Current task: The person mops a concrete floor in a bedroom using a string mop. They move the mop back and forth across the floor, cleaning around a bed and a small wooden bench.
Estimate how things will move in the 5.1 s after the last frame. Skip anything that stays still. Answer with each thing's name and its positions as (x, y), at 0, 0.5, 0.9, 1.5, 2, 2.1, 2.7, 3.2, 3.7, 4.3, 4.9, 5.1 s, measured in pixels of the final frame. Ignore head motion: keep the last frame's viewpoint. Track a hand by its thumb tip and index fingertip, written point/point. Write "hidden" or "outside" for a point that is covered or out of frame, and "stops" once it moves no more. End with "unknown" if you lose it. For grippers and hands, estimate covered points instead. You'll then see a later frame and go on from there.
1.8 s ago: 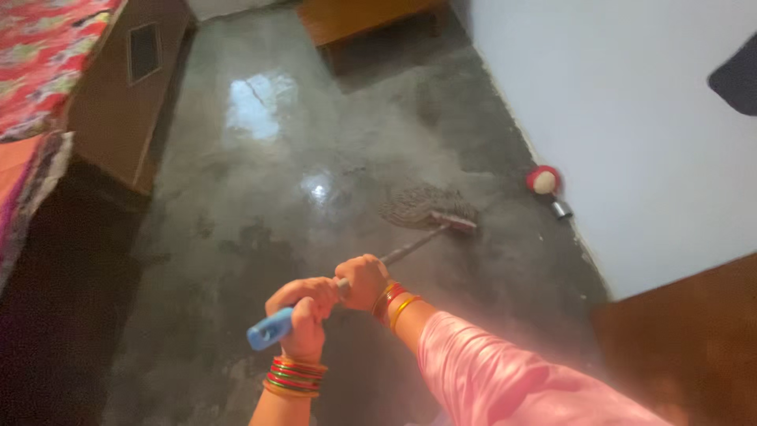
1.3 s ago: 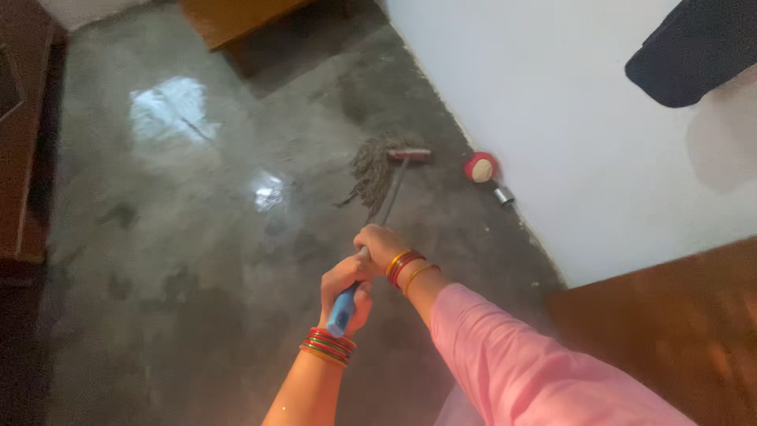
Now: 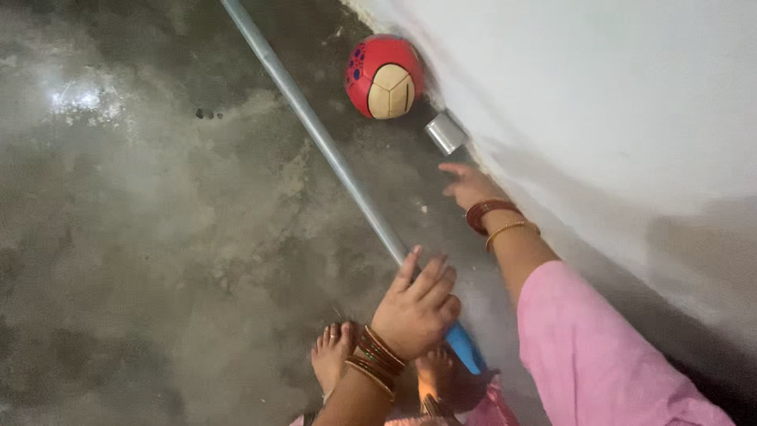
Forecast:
string mop with blue-tipped handle: (325, 144) (306, 161) outside hidden hidden hidden hidden hidden hidden hidden hidden hidden
small steel cup: (445, 133) (435, 156) (387, 295) hidden hidden hidden hidden hidden hidden outside outside outside
left hand: (450, 309)/(446, 300) (447, 342)/(446, 326) outside unknown
right hand: (447, 191)/(441, 167) (441, 173)/(439, 162) (395, 302)/(383, 280) unknown

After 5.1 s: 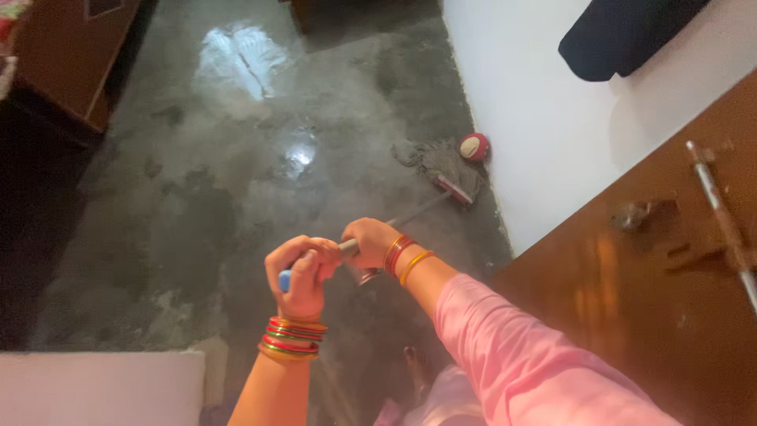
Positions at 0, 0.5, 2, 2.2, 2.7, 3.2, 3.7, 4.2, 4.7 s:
string mop with blue-tipped handle: (408, 218) (301, 298) (396, 233) (395, 233) (250, 292) (92, 414) (73, 417) (138, 295) (139, 235)
small steel cup: (364, 273) (290, 249) (367, 296) (376, 297) (259, 361) outside outside (156, 345) (136, 269)
red and cream ball: (474, 148) (474, 148) (467, 149) (458, 153) (453, 188) stops
left hand: (310, 257)/(322, 262) (192, 314)/(206, 333) (278, 313)/(292, 317) (300, 304)/(311, 305) outside outside outside (50, 424)/(69, 422) (97, 294)/(110, 294)
right hand: (347, 259)/(348, 253) (307, 268)/(288, 259) (362, 290)/(361, 287) (368, 287)/(367, 283) (257, 357)/(245, 349) outside outside (170, 356)/(160, 346) (156, 297)/(147, 290)

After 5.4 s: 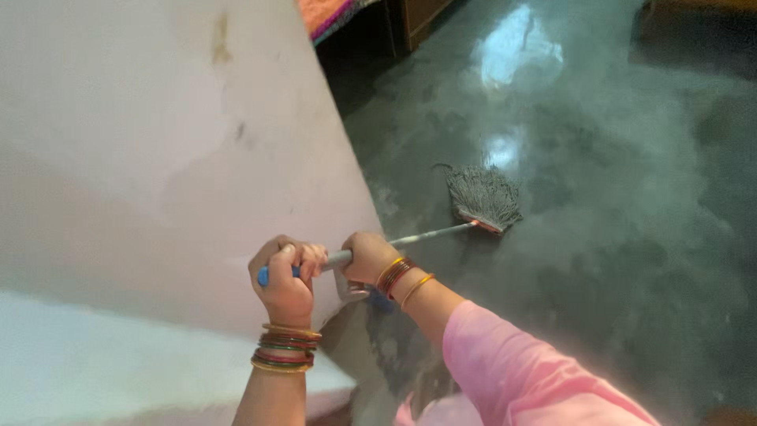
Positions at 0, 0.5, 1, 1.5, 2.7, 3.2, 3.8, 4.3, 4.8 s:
string mop with blue-tipped handle: (408, 239) (384, 311) (434, 341) (511, 274) outside (538, 314) (546, 329) outside outside
small steel cup: (350, 286) (325, 347) (475, 303) (504, 326) outside (512, 375) (515, 392) outside outside
left hand: (290, 252)/(295, 271) (231, 342)/(238, 361) (381, 400)/(386, 410) (480, 318)/(484, 323) outside (499, 379)/(502, 380) (514, 404)/(517, 408) outside outside
right hand: (346, 268)/(346, 264) (316, 327)/(324, 318) (451, 328)/(452, 312) (500, 291)/(502, 279) outside/(351, 419) (499, 339)/(503, 322) (500, 345)/(505, 323) (364, 406)/(368, 383) outside/(458, 417)

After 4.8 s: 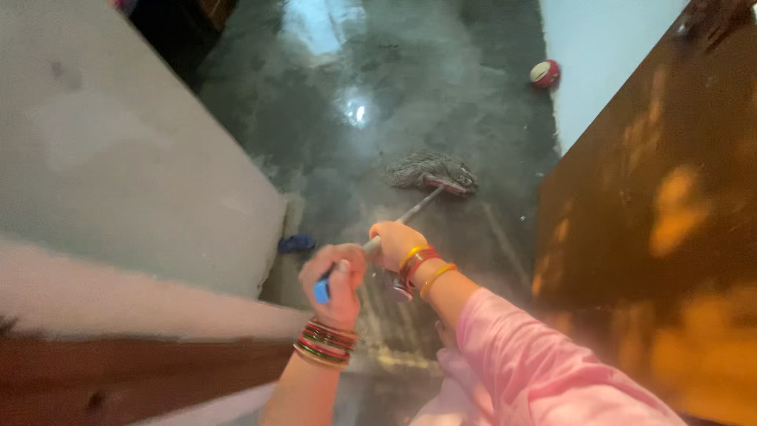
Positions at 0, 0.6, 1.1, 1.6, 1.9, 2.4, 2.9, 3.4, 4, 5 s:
string mop with blue-tipped handle: (407, 217) (462, 126) (482, 155) (432, 288) (484, 325) (520, 248) (552, 175) (553, 177) (444, 279) (453, 324)
small steel cup: (402, 288) (454, 191) (445, 219) (417, 318) (429, 358) (469, 300) (528, 240) (517, 235) (383, 322) (404, 368)
left hand: (344, 261)/(353, 266) (453, 146)/(455, 146) (467, 170)/(466, 173) (421, 309)/(425, 316) (415, 362)/(418, 365) (485, 280)/(487, 279) (555, 210)/(551, 211) (540, 215)/(546, 211) (326, 289)/(326, 301) (285, 360)/(299, 362)
right hand: (372, 256)/(374, 242) (443, 161)/(443, 155) (430, 165)/(425, 169) (410, 276)/(412, 267) (412, 317)/(420, 297) (461, 259)/(464, 255) (514, 205)/(518, 200) (518, 192)/(518, 197) (377, 279)/(386, 269) (401, 322)/(403, 315)

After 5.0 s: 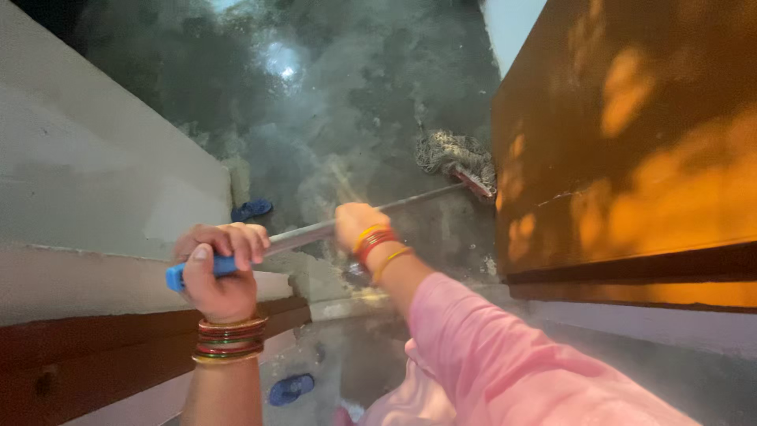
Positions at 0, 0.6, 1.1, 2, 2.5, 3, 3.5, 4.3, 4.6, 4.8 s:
string mop with blue-tipped handle: (384, 207) (358, 170) (347, 252) (249, 265) (190, 253) (186, 343) (238, 328) (215, 193) (202, 229) (191, 300)
small steel cup: (357, 272) (368, 283) (377, 292) (294, 290) (254, 280) (277, 318) (275, 282) (271, 229) (269, 268) (274, 320)
left hand: (207, 249)/(225, 254) (252, 158)/(256, 178) (206, 246)/(213, 273) (127, 352)/(133, 381) (138, 308)/(127, 324) outside outside (209, 231)/(215, 231) (191, 283)/(198, 283) (175, 383)/(190, 380)
right hand: (345, 230)/(346, 226) (365, 182)/(368, 180) (363, 258)/(364, 254) (266, 262)/(267, 250) (210, 241)/(219, 253) (238, 317)/(235, 314) (266, 311)/(265, 303) (242, 224)/(238, 215) (244, 261)/(230, 254) (236, 324)/(228, 317)

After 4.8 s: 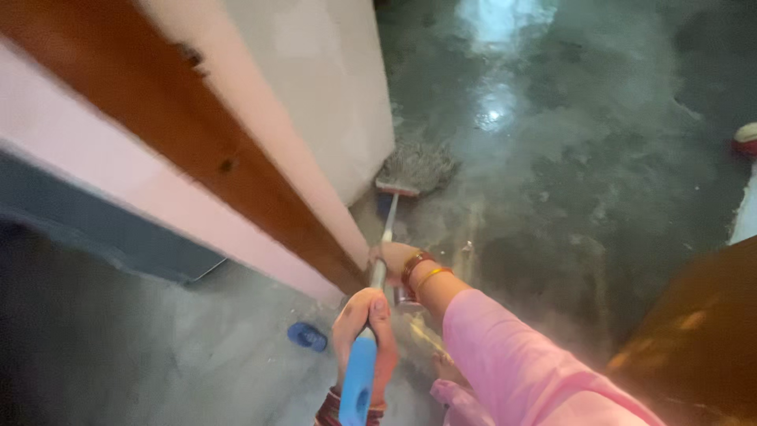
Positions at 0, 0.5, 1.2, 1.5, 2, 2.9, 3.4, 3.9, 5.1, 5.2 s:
string mop with blue-tipped handle: (386, 239) (295, 318) (404, 310) (433, 272) (405, 269) (354, 386) outside outside outside outside
small steel cup: (407, 298) (355, 338) (419, 364) (450, 318) (425, 290) (401, 376) outside outside outside outside
small blue slipper: (384, 205) (374, 229) (387, 261) (387, 261) (387, 261) hidden hidden hidden hidden hidden
left hand: (373, 301)/(378, 306) (183, 346)/(202, 375) (338, 400)/(349, 406) (416, 353)/(418, 347) (367, 364)/(370, 365) outside outside outside unknown
right hand: (380, 277)/(378, 267) (321, 305)/(321, 298) (389, 332)/(391, 320) (432, 297)/(425, 280) (399, 262)/(400, 261) (372, 340)/(366, 331) (371, 391)/(365, 378) (361, 412)/(363, 396) (279, 389)/(286, 372) (262, 374)/(282, 369)

